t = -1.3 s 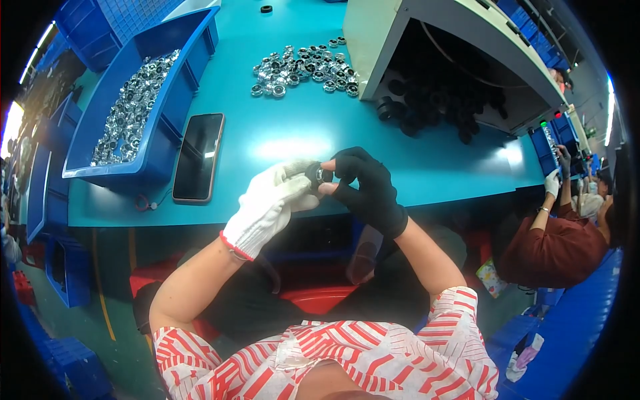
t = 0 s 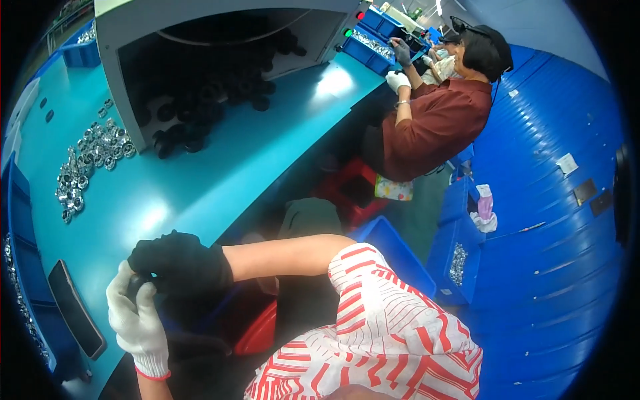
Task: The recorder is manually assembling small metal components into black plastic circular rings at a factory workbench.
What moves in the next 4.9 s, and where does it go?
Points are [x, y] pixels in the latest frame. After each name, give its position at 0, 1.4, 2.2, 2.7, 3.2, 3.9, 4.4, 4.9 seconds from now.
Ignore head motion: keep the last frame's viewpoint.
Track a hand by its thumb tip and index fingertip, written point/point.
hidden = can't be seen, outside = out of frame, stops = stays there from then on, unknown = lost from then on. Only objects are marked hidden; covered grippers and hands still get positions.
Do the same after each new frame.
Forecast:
black plastic ring: [138, 284] [136, 265] [142, 270] [142, 259] [142, 265] stops
left hand: [147, 286]/[132, 264] [133, 268]/[140, 251] [149, 268]/[142, 256] [143, 266]/[140, 249] [137, 267]/[136, 251] [149, 269]/[138, 252] [141, 269]/[135, 246] [149, 269]/[139, 247]
right hand: [150, 287]/[137, 269] [150, 261]/[134, 245] [160, 272]/[140, 258] [154, 256]/[139, 236] [159, 274]/[133, 251] [158, 278]/[140, 258] stops

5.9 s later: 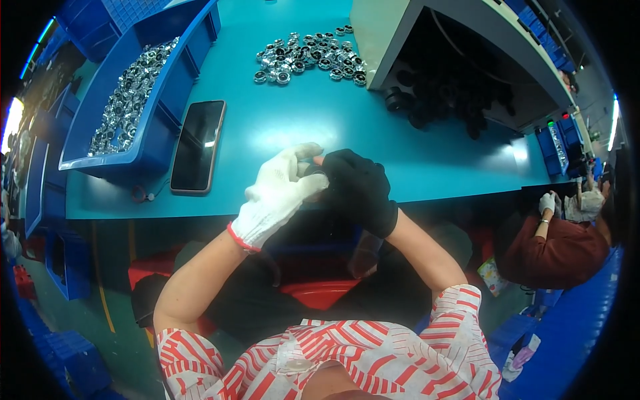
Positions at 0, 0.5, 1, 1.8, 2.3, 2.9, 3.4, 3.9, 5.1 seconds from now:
black plastic ring: [313, 172] [323, 169] [334, 161] hidden hidden hidden hidden hidden hidden
chrome metal hub: [322, 169] [324, 169] [336, 161] hidden hidden hidden hidden hidden hidden
black plastic ring: [393, 101] [393, 101] [393, 101] [393, 101] [392, 102] [326, 165] [320, 169] [299, 163] [315, 162]
left hand: [323, 177]/[318, 153] [319, 173]/[317, 153] [320, 176]/[317, 147] [303, 156]/[302, 141] [310, 160]/[307, 145] [320, 170]/[317, 149] [321, 178]/[318, 149] [316, 176]/[312, 148] [322, 176]/[319, 145]
right hand: [314, 190]/[321, 162] [323, 193]/[326, 154] [351, 140]/[328, 173] [308, 227]/[316, 227] [394, 109]/[400, 96] [335, 179]/[339, 169] [328, 191]/[330, 175] [311, 101]/[311, 88] [331, 97]/[335, 99]

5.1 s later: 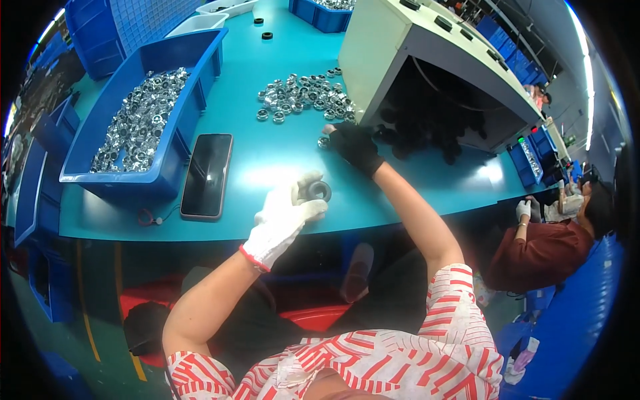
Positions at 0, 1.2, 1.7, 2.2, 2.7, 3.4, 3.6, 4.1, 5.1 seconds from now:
black plastic ring: [317, 192] [321, 188] [324, 190] [322, 187] [324, 189] [327, 187] [322, 192] [327, 197] [330, 187]
chrome metal hub: [324, 142] [331, 194] [329, 187] [339, 183] [329, 189] [332, 190] hidden hidden hidden
left hand: [325, 204]/[319, 177] [319, 186]/[318, 168] [316, 172]/[331, 179] [302, 169]/[328, 175] [304, 171]/[330, 177] [327, 182]/[332, 181] [334, 200]/[331, 187] [335, 208]/[331, 188] [332, 194]/[330, 175]
right hand: [326, 135]/[329, 137] [337, 203]/[335, 183] [335, 197]/[334, 175] [344, 194]/[347, 172] [336, 198]/[337, 179] [338, 201]/[339, 183] [334, 210]/[335, 188] [331, 206]/[333, 187] [329, 198]/[330, 182]

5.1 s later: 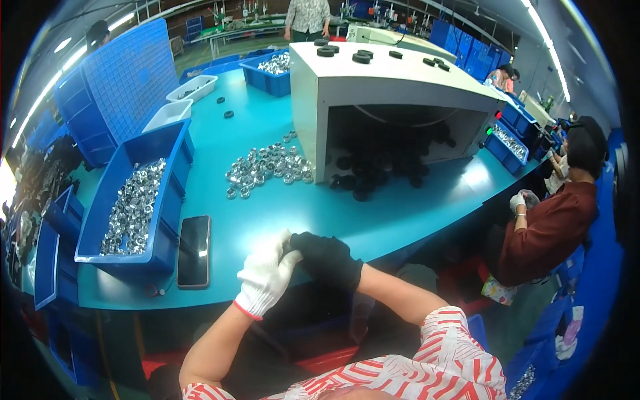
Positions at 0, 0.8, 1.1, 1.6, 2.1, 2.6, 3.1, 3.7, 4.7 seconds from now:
black plastic ring: [290, 248] [283, 245] [278, 245] [278, 242] [278, 244] [284, 246] [287, 252] [288, 246] [288, 256]
left hand: [296, 253]/[291, 237] [287, 245]/[291, 240] [283, 243]/[286, 235] [282, 240]/[284, 235] [277, 239]/[283, 235] [291, 248]/[287, 235] [296, 253]/[296, 240] [283, 242]/[291, 239] [298, 259]/[294, 240]
right hand: [298, 256]/[294, 243] [291, 251]/[289, 232] [292, 255]/[287, 232] [340, 129]/[369, 88] [289, 254]/[285, 227] [299, 251]/[293, 235] [302, 260]/[290, 236] [298, 260]/[289, 235] [292, 270]/[295, 246]

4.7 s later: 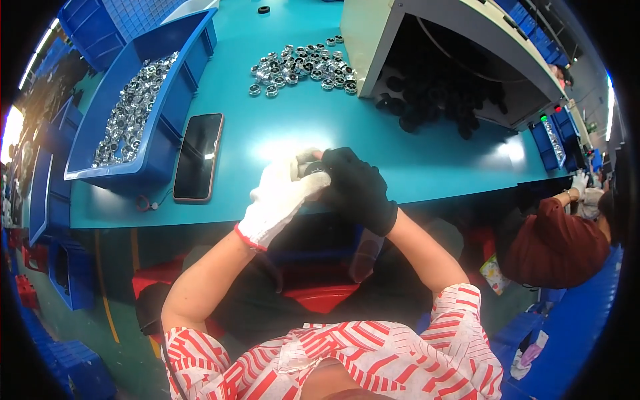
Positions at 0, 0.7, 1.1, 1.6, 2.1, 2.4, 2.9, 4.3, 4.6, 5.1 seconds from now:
black plastic ring: [315, 172] [319, 173] [321, 178] [316, 176] [317, 177] [319, 176] [312, 173] [321, 170] [321, 174] [340, 149]
chrome metal hub: [317, 173] [320, 173] [319, 175] [318, 176] [319, 176] [319, 176] hidden [321, 170] [321, 174] [340, 149]
left hand: [327, 178]/[325, 154] [326, 180]/[322, 151] [326, 184]/[321, 156] [322, 181]/[319, 154] [325, 184]/[322, 157] [325, 179]/[324, 157] [318, 174]/[319, 156] [320, 169]/[323, 154] [312, 162]/[318, 153] [291, 145]/[300, 143]
right hand: [315, 190]/[327, 162] [319, 189]/[328, 158] [320, 191]/[328, 168] [322, 194]/[323, 158] [318, 192]/[325, 167] [327, 198]/[319, 161] [324, 190]/[321, 160] [324, 188]/[324, 153] [325, 194]/[320, 156] [354, 143]/[334, 145]

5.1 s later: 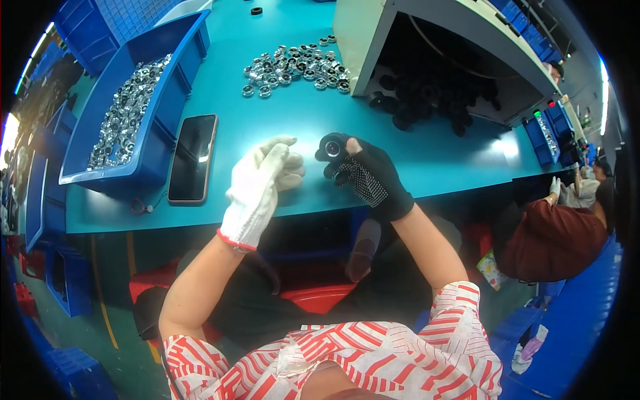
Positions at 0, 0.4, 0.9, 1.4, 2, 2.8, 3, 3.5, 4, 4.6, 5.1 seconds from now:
black plastic ring: [377, 101] [377, 101] [377, 101] [377, 100] [300, 164] [298, 168] [289, 158] [256, 147] [275, 154] [288, 154] [288, 161]
chrome metal hub: [265, 92] [265, 92] [265, 92] [265, 92] [265, 92] [265, 92] [265, 92] [270, 100] [304, 137] [307, 149] [298, 166]
left hand: [284, 145]/[293, 143] [289, 149]/[295, 145] [277, 146]/[282, 143] [288, 152]/[291, 146] [309, 183]/[304, 146] [303, 169]/[303, 154] [279, 149]/[296, 157] [241, 137]/[262, 137] [260, 150]/[276, 144] [275, 148]/[287, 146] [290, 157]/[294, 143]
right hand: [347, 141]/[327, 144] [348, 140]/[326, 155] [308, 259]/[308, 250] [376, 100]/[376, 89] [320, 176]/[316, 157] [314, 173]/[313, 157] [302, 139]/[306, 140] [273, 102]/[275, 94] [310, 149]/[308, 125] [313, 161]/[312, 138] [309, 177]/[301, 154]

